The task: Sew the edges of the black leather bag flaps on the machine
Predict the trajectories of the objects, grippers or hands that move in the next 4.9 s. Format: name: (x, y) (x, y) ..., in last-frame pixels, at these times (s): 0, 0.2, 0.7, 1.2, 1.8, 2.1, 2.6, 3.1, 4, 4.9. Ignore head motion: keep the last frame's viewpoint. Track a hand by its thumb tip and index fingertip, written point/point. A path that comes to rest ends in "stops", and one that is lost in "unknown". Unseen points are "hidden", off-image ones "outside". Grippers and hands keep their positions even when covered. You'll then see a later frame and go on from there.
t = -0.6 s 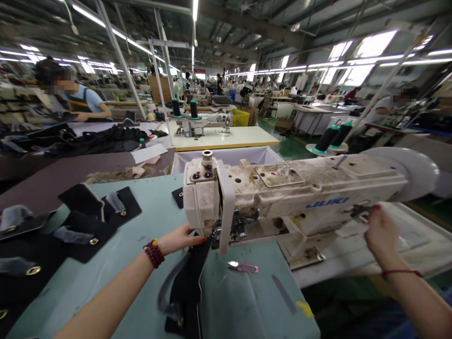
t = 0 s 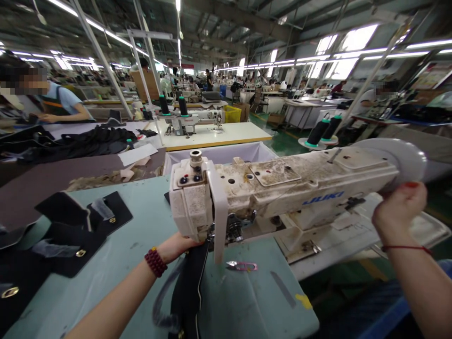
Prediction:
black leather bag flap with wrapped handle: (189, 287) (191, 289) (205, 295) (209, 297) (207, 298) (202, 294) (206, 308) (204, 308) (204, 307) (204, 301)
left hand: (205, 241)/(205, 228) (205, 242)/(207, 227) (206, 245)/(211, 239) (208, 247)/(212, 247) (206, 239)/(211, 237) (183, 277)/(183, 258) (212, 271)/(213, 266) (208, 273)/(212, 271) (202, 265)/(202, 261) (202, 260)/(207, 259)
right hand: (411, 181)/(401, 187) (414, 186)/(409, 185) (209, 253)/(211, 271) (210, 255)/(215, 269) (210, 255)/(217, 269) (217, 274)/(227, 292) (210, 284)/(216, 300) (213, 284)/(214, 304) (212, 289)/(217, 306) (210, 284)/(218, 301)

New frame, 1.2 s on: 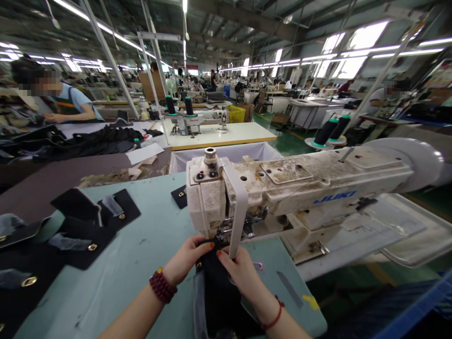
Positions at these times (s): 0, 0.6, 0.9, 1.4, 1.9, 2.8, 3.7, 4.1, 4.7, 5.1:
black leather bag flap with wrapped handle: (218, 292) (216, 293) (210, 289) (214, 302) (213, 303) (212, 301) (212, 295) (213, 290) (215, 282) (214, 281)
left hand: (216, 243)/(219, 244) (214, 236)/(218, 234) (191, 272)/(191, 254) (220, 266)/(220, 263) (217, 269)/(220, 267) (210, 260)/(210, 257) (210, 256)/(214, 255) (212, 249)/(215, 246) (212, 240)/(216, 237) (211, 243)/(216, 236)
right hand: (218, 251)/(222, 265) (218, 251)/(224, 265) (225, 270)/(235, 288) (219, 279)/(223, 295) (221, 279)/(222, 300) (220, 283)/(225, 301) (219, 279)/(225, 296) (218, 270)/(224, 287) (216, 255)/(221, 269) (215, 250)/(222, 263)

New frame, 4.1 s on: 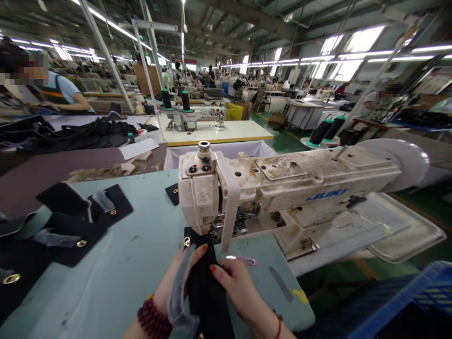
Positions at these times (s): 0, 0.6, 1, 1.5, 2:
black leather bag flap with wrapped handle: (205, 287) (207, 280) (206, 278) (206, 274) (204, 274)
left hand: (205, 247)/(208, 243) (205, 237)/(209, 235) (204, 241)/(209, 234) (207, 238)/(213, 237) unknown
right hand: (211, 267)/(217, 284) (208, 252)/(214, 267) (208, 247)/(214, 261) (210, 244)/(216, 261) (210, 242)/(206, 259)

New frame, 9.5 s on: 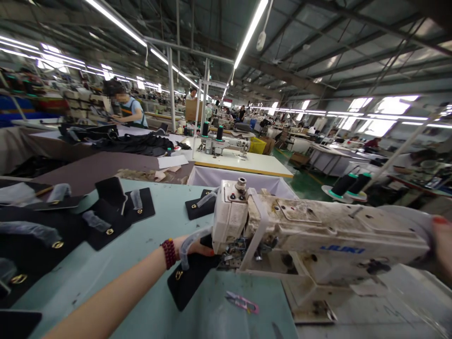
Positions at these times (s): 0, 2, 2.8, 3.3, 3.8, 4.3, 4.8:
black leather bag flap with wrapped handle: (192, 270) (164, 300) (197, 254) (187, 258) stops
left hand: (214, 256)/(225, 239) (177, 286)/(177, 272) (209, 231)/(207, 231) (219, 283)/(218, 258) (228, 271)/(229, 256) (230, 270)/(229, 258) unknown

